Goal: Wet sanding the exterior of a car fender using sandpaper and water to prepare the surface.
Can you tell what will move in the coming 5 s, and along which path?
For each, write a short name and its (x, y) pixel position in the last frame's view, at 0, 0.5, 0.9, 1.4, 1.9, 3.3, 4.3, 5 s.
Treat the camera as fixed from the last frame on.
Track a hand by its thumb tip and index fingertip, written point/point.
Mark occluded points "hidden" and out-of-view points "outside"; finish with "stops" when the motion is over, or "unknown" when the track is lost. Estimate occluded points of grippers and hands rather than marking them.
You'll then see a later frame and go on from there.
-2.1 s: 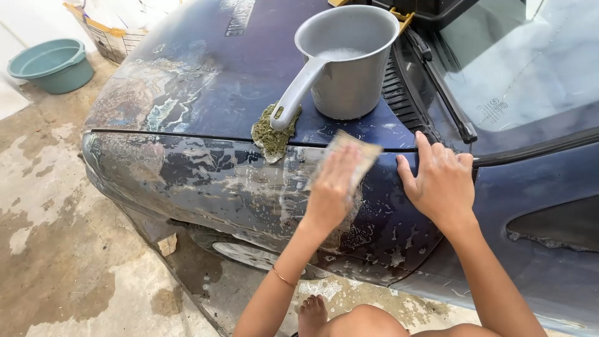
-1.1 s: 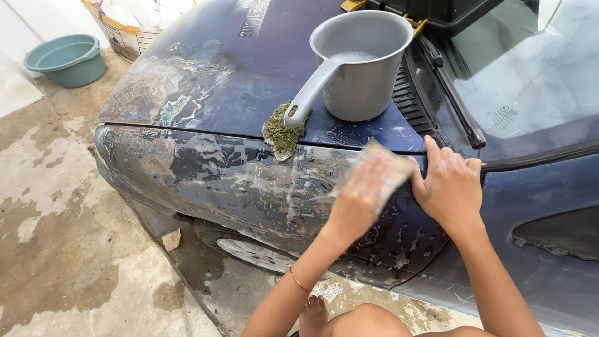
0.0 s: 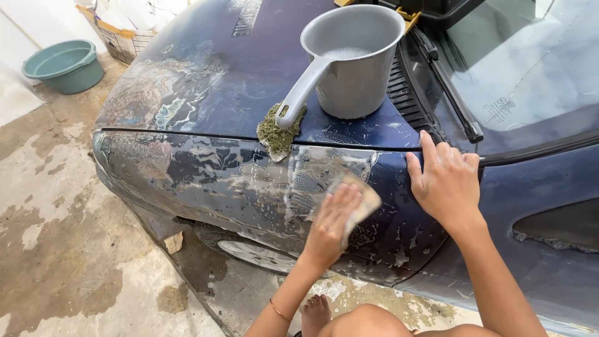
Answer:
beige sandpaper sheet: (352, 199) (351, 171) (384, 166) (379, 160) (369, 160) (303, 169) (366, 166) (361, 169)
left hand: (348, 213)/(358, 194) (355, 185)/(362, 165) (380, 186)/(396, 157) (379, 177)/(388, 153) (365, 176)/(377, 155) (315, 182)/(317, 162) (366, 186)/(373, 156) (365, 186)/(372, 164)

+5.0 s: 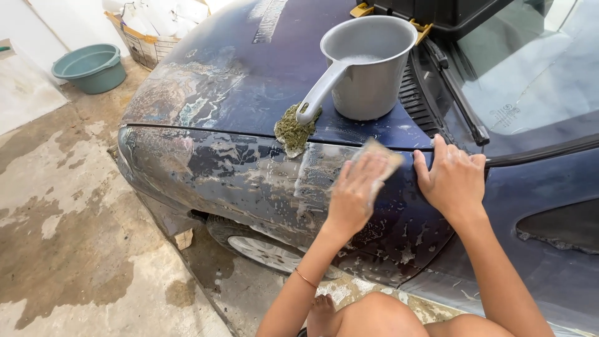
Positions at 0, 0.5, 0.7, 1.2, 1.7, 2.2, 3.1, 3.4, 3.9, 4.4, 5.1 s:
beige sandpaper sheet: (374, 166) (367, 175) (337, 164) (351, 186) (350, 212) (356, 227) (360, 182) (394, 193) (382, 154) (361, 177) (370, 221)
left hand: (378, 183)/(386, 161) (365, 191)/(374, 170) (351, 175)/(349, 153) (354, 199)/(359, 180) (351, 218)/(354, 201) (346, 232)/(364, 217) (366, 199)/(368, 175) (393, 211)/(405, 181) (389, 168)/(392, 146) (362, 187)/(366, 172) (367, 225)/(376, 214)

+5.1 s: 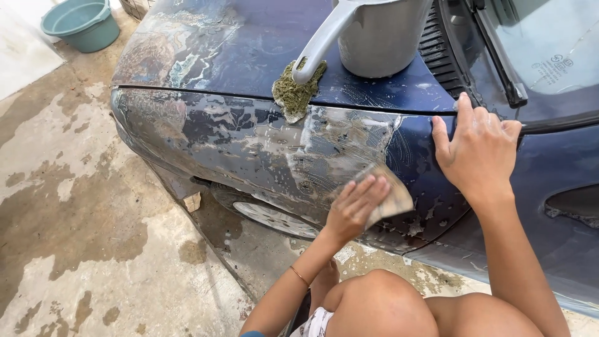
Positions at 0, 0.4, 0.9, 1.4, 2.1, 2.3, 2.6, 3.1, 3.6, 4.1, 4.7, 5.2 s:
beige sandpaper sheet: (382, 195) (394, 189) (392, 180) (378, 203) (385, 190) (392, 166) (375, 206) (388, 182) (407, 123) (381, 201) (385, 171) (402, 118)
left hand: (378, 198)/(389, 187) (394, 196)/(402, 181) (384, 192)/(397, 173) (373, 212)/(385, 193) (382, 203)/(391, 181) (387, 182)/(402, 158) (372, 216)/(380, 196) (383, 196)/(396, 174) (409, 145)/(415, 116) (374, 216)/(386, 192) (380, 190)/(393, 165) (406, 140)/(413, 113)
right hand: (440, 116)/(467, 99) (439, 116)/(467, 95) (444, 115)/(476, 91) (444, 114)/(476, 90) (447, 112)/(479, 91) (448, 114)/(481, 92) (446, 115)/(480, 93) (445, 119)/(475, 94) (449, 115)/(485, 92) stops

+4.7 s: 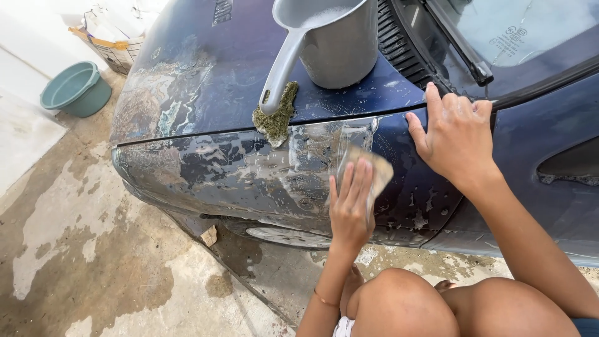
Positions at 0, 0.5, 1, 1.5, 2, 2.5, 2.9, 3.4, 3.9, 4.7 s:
beige sandpaper sheet: (365, 174) (365, 123) (370, 192) (373, 180) (364, 128) (369, 194) (365, 155) (367, 147) (361, 211) (363, 213)
left hand: (366, 193)/(370, 167) (374, 142)/(373, 116) (364, 206)/(374, 182) (373, 196)/(378, 173) (376, 147)/(374, 119) (370, 205)/(374, 183) (370, 174)/(373, 150) (372, 163)/(369, 140) (359, 220)/(363, 203) (352, 224)/(365, 205)
right hand: (410, 111)/(435, 82) (410, 107)/(434, 84) (408, 113)/(431, 83) (409, 114)/(432, 84) (411, 108)/(437, 81) (409, 114)/(434, 83) (408, 116)/(430, 85) (405, 114)/(427, 89) (403, 116)/(424, 90) (407, 113)/(429, 88)

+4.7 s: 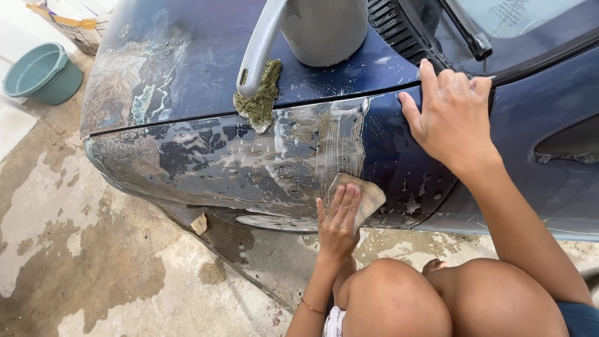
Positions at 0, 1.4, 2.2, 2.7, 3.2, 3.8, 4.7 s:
beige sandpaper sheet: (357, 199) (363, 121) (355, 112) (359, 194) (355, 152) (353, 101) (360, 104)
left hand: (345, 211)/(359, 191) (371, 145)/(371, 117) (364, 133)/(363, 107) (359, 203)/(358, 185) (352, 173)/(358, 148) (365, 120)/(363, 94) (373, 127)/(369, 99)

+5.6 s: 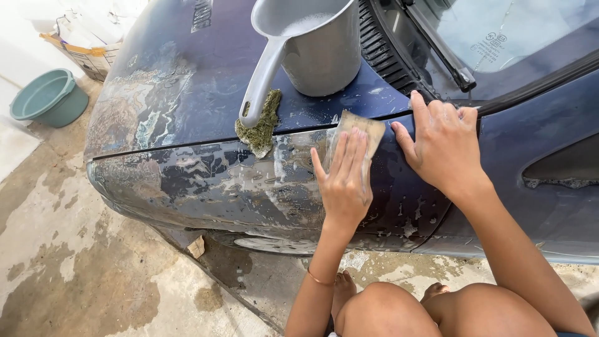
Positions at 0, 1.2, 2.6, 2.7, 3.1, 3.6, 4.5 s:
beige sandpaper sheet: (357, 139) (356, 229) (354, 144) (354, 176) (357, 185) (360, 189) (359, 201)
left hand: (368, 159)/(366, 137) (353, 236)/(357, 219) (359, 171)/(358, 140) (354, 197)/(356, 170) (356, 202)/(355, 178) (362, 208)/(361, 185) (361, 218)/(364, 195)

